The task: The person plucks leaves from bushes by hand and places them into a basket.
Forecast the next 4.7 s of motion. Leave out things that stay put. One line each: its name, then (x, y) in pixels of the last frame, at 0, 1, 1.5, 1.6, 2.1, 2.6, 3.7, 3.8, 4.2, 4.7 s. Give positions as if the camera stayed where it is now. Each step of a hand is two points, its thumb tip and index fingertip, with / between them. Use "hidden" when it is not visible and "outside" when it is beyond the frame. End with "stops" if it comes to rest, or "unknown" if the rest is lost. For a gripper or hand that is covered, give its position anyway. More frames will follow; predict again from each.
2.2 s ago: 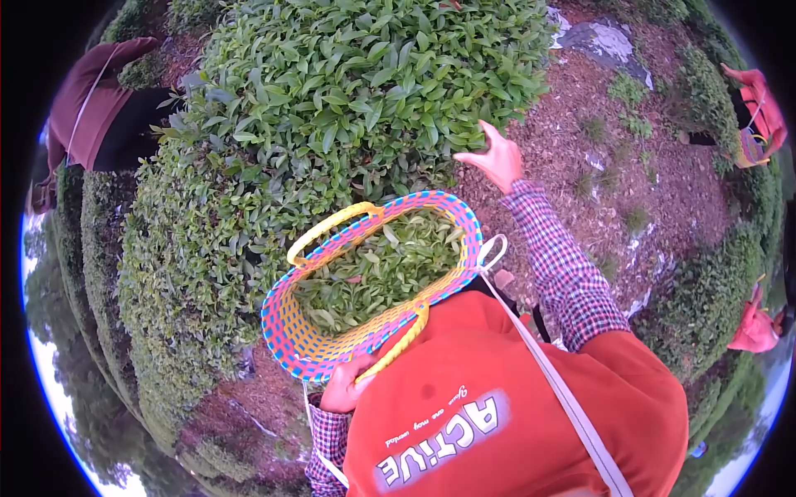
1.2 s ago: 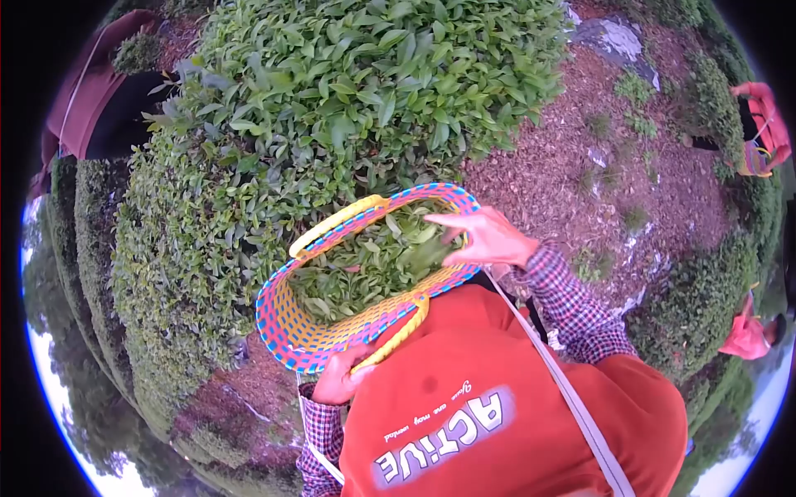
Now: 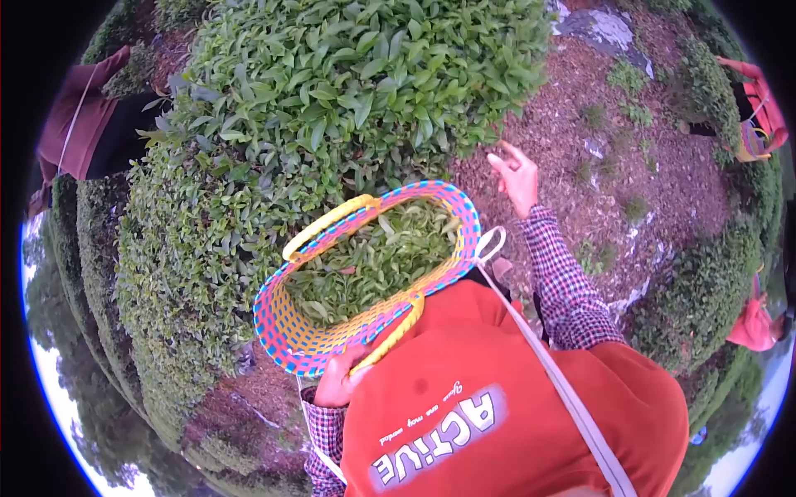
left hand: (377, 369)/(373, 357) (380, 368)/(375, 357) (382, 366)/(378, 352) (381, 364)/(377, 352) (385, 372)/(378, 355) (380, 373)/(375, 356) (358, 364)/(346, 349) (359, 365)/(349, 348) (365, 359)/(355, 342) (366, 356)/(355, 337)
right hand: (488, 162)/(499, 145) (479, 168)/(491, 149) (468, 139)/(470, 135) (467, 134)/(470, 130) (450, 218)/(445, 198) (489, 129)/(484, 130) (491, 130)/(506, 95) (485, 124)/(499, 93) (482, 109)/(483, 106) (505, 129)/(530, 114)

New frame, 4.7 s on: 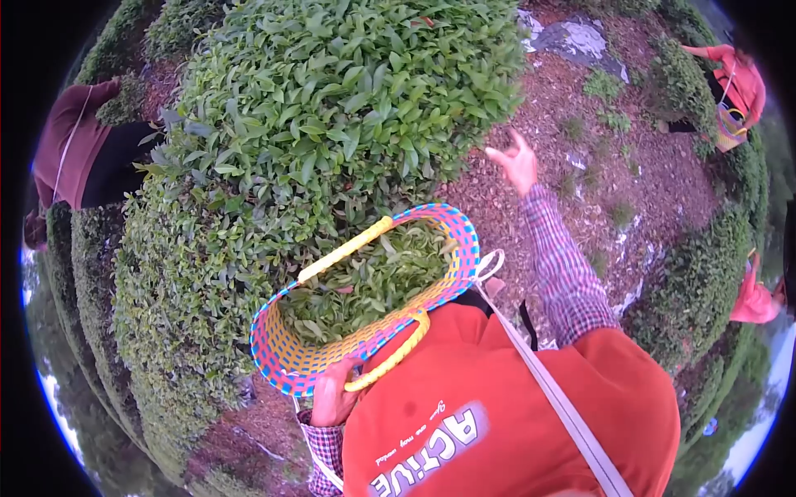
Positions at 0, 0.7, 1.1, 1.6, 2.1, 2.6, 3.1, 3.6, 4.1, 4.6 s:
colorful woven basket with yellow handles: (364, 294) (366, 291) (367, 291) (364, 293) (373, 291) (364, 294) (372, 292) (366, 283) (376, 278) (374, 281)
small bunch of green tea leaves: hidden (488, 99) (491, 107) (580, 105) hidden hidden hidden hidden hidden hidden
left hand: (371, 380)/(359, 362) (374, 374)/(360, 358) (373, 375)/(361, 357) (369, 373)/(362, 358) (373, 367)/(366, 350) (340, 333)/(342, 330) (349, 287)/(349, 282) (369, 291)/(366, 306) (390, 301)/(388, 295) (384, 310)/(382, 307)
right hand: (489, 152)/(511, 134) (471, 95)/(469, 99) (472, 100)/(471, 108) (559, 90)/(543, 99) (496, 134)/(511, 124) (497, 107)/(497, 109) (481, 128)/(474, 130) (403, 258)/(392, 242) (552, 154)/(546, 147) (461, 69)/(476, 63)

